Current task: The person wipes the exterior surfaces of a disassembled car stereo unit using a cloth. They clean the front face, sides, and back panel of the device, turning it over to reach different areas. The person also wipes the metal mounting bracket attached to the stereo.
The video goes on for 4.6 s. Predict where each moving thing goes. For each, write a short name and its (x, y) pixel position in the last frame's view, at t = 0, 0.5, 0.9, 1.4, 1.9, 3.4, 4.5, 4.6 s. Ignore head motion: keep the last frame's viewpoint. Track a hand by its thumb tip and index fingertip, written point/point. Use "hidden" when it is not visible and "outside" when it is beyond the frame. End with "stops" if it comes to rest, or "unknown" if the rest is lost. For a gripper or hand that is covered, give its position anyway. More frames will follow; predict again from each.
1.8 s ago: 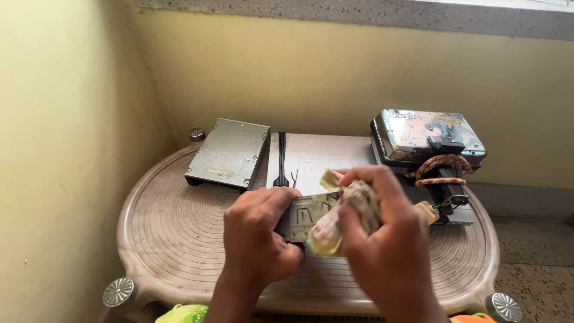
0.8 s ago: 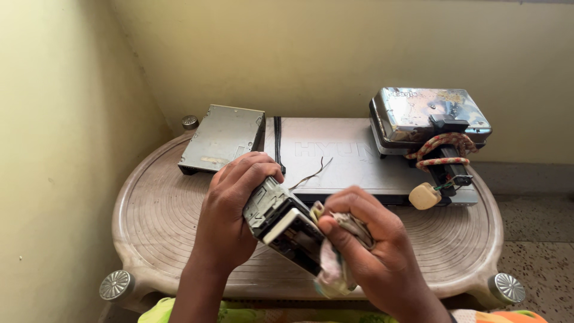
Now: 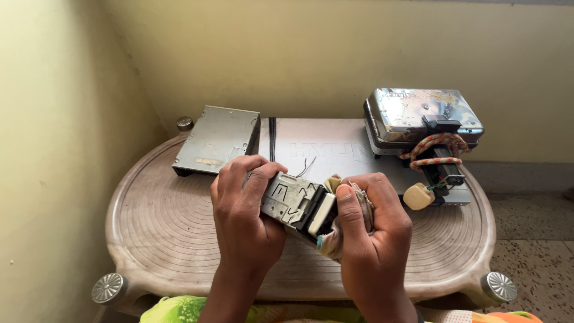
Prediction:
silver and black car stereo: (300, 206) (303, 206) (292, 223) (302, 217) (277, 220) (284, 226) (296, 206) (295, 204)
crumpled cleaning cloth: (345, 218) (350, 216) (323, 226) (325, 178) (310, 202) (320, 181) (341, 166) (337, 160)
left hand: (273, 197)/(279, 170) (283, 205)/(306, 180) (266, 182)/(290, 167) (277, 184)/(307, 169) (238, 171)/(271, 165) (291, 175)/(284, 163) (301, 159)/(291, 127) (294, 157)/(289, 127)
right hand: (344, 190)/(339, 198) (335, 196)/(341, 197) (302, 214)/(319, 210) (317, 194)/(321, 171) (297, 205)/(297, 178) (306, 176)/(310, 174) (330, 153)/(334, 159) (325, 156)/(334, 161)

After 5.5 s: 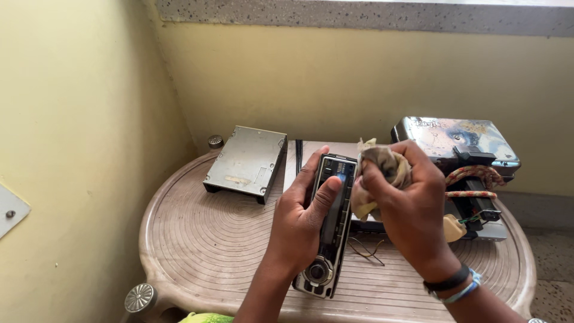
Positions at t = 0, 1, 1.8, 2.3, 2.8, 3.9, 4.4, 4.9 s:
silver and black car stereo: (328, 226) (334, 224) (321, 218) (323, 219) (330, 218) (352, 213) (354, 198) (359, 216)
crumpled cleaning cloth: (378, 175) (363, 260) (342, 282) (353, 249) (358, 224) (383, 223) (335, 247) (404, 181)
left hand: (336, 180)/(325, 149) (330, 204)/(329, 169) (313, 197)/(312, 171) (314, 198)/(314, 176) (322, 201)/(321, 177) (362, 254)/(339, 182) (345, 243)/(330, 188) (366, 265)/(332, 193)
right hand: (367, 177)/(371, 177) (347, 256)/(358, 248) (316, 272)/(330, 273) (330, 245)/(335, 234) (339, 212)/(350, 196) (368, 205)/(376, 199) (338, 260)/(338, 219) (387, 176)/(393, 165)

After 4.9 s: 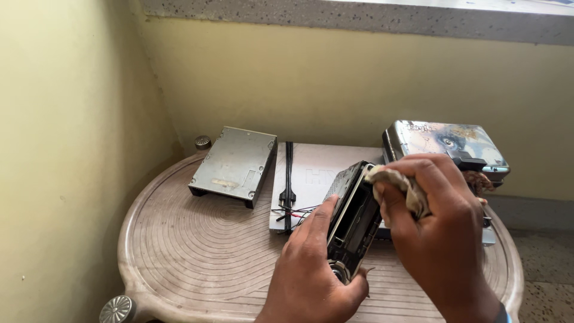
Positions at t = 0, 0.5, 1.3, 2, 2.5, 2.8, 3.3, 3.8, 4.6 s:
silver and black car stereo: (353, 223) (366, 227) (363, 205) (395, 227) (400, 232) (350, 261) (364, 239) (352, 241) (367, 233)
crumpled cleaning cloth: (402, 188) (420, 196) (411, 238) (428, 260) (355, 285) (388, 252) (411, 214) (382, 221) (360, 249)
left hand: (360, 274)/(327, 198) (369, 279)/(338, 202) (359, 260)/(335, 210) (355, 262)/(348, 236) (353, 274)/(346, 235) (357, 288)/(345, 233) (358, 267)/(333, 218) (360, 263)/(335, 229) (350, 263)/(331, 233)
right hand: (384, 183)/(391, 172) (390, 187)/(391, 175) (337, 261)/(331, 247) (331, 266)/(337, 263) (330, 259)/(335, 253) (365, 226)/(369, 222) (386, 189)/(394, 181) (360, 205)/(364, 188) (348, 221)/(340, 210)

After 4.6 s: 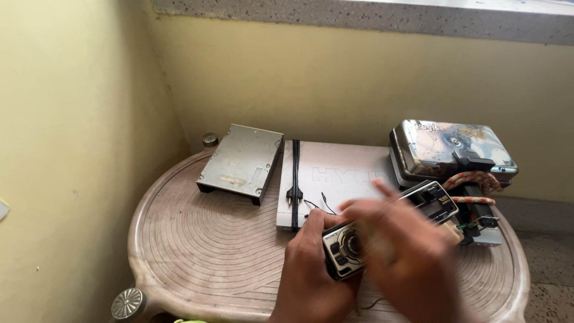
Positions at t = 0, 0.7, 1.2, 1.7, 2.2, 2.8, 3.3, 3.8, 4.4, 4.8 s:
silver and black car stereo: (381, 229) (363, 239) (394, 218) (383, 219) (375, 225) (387, 216) (346, 233) (363, 232) (370, 231) (373, 226)
crumpled cleaning cloth: (375, 244) (386, 229) (336, 257) (310, 250) (303, 253) (344, 232) (364, 224) (400, 216) (424, 208) (464, 207)
left hand: (363, 259)/(345, 229) (358, 265)/(342, 227) (349, 243)/(330, 220) (340, 242)/(321, 227) (348, 268)/(329, 237) (346, 249)/(324, 220) (350, 258)/(328, 228) (351, 259)/(331, 225) (350, 259)/(336, 224) (341, 263)/(332, 228)
right hand: (363, 216)/(355, 205) (376, 209)/(361, 203) (317, 253)/(317, 214) (300, 277)/(304, 247) (284, 264)/(299, 239) (318, 232)/(327, 212) (347, 218)/(346, 200) (373, 204)/(378, 193) (398, 200)/(403, 186) (459, 187)/(460, 176)

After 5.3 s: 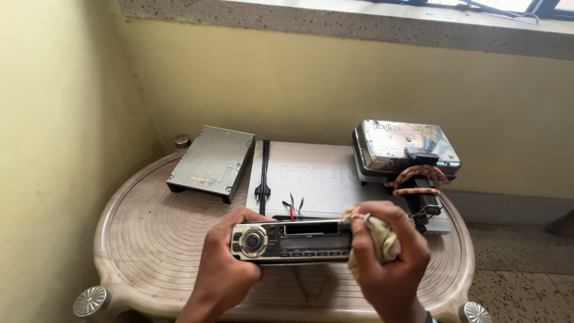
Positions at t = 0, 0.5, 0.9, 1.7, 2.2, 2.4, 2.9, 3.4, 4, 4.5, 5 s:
silver and black car stereo: (300, 241) (308, 229) (324, 225) (330, 229) (332, 233) (329, 234) (330, 240) stops
crumpled cleaning cloth: (378, 239) (380, 197) (402, 205) (378, 233) (398, 221) (361, 246) (393, 243) (371, 268) (373, 261) (379, 258) (393, 242)
left hand: (256, 268)/(270, 232) (272, 258)/(270, 212) (309, 261)/(289, 217) (330, 255)/(303, 220) (330, 253)/(308, 227) (333, 254)/(307, 226) (324, 255)/(301, 229) (326, 259)/(301, 231) (328, 262)/(303, 230) stops
right hand: (360, 217)/(359, 212) (362, 189)/(365, 183) (379, 191)/(384, 189) (355, 220)/(360, 215) (379, 210)/(385, 204) (345, 234)/(349, 227) (375, 227)/(379, 219) (345, 255)/(353, 241) (352, 250)/(356, 235) (359, 249)/(360, 233) (374, 228)/(377, 222)

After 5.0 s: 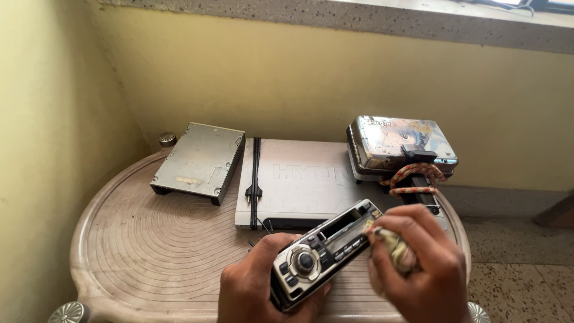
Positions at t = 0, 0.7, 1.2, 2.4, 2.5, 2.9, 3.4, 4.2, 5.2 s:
silver and black car stereo: (328, 252) (332, 252) (336, 258) (336, 254) (333, 250) (335, 252) (334, 249) (338, 240) (333, 248)
crumpled cleaning cloth: (395, 251) (403, 246) (378, 266) (369, 267) (369, 264) (384, 248) (393, 236) (350, 277) (357, 275)
left hand: (327, 276)/(303, 242) (330, 273)/(309, 244) (339, 275)/(315, 244) (337, 272)/(315, 241) (332, 271)/(311, 242) (335, 272)/(313, 243) (330, 271)/(309, 244) (322, 258)/(309, 242) (323, 257)/(304, 235)
right hand: (375, 236)/(377, 231) (385, 230)/(386, 220) (358, 249)/(362, 240) (350, 259)/(350, 244) (353, 259)/(350, 243) (372, 236)/(367, 224) (383, 221)/(380, 216) (329, 243)/(336, 237) (335, 248)/(343, 246)

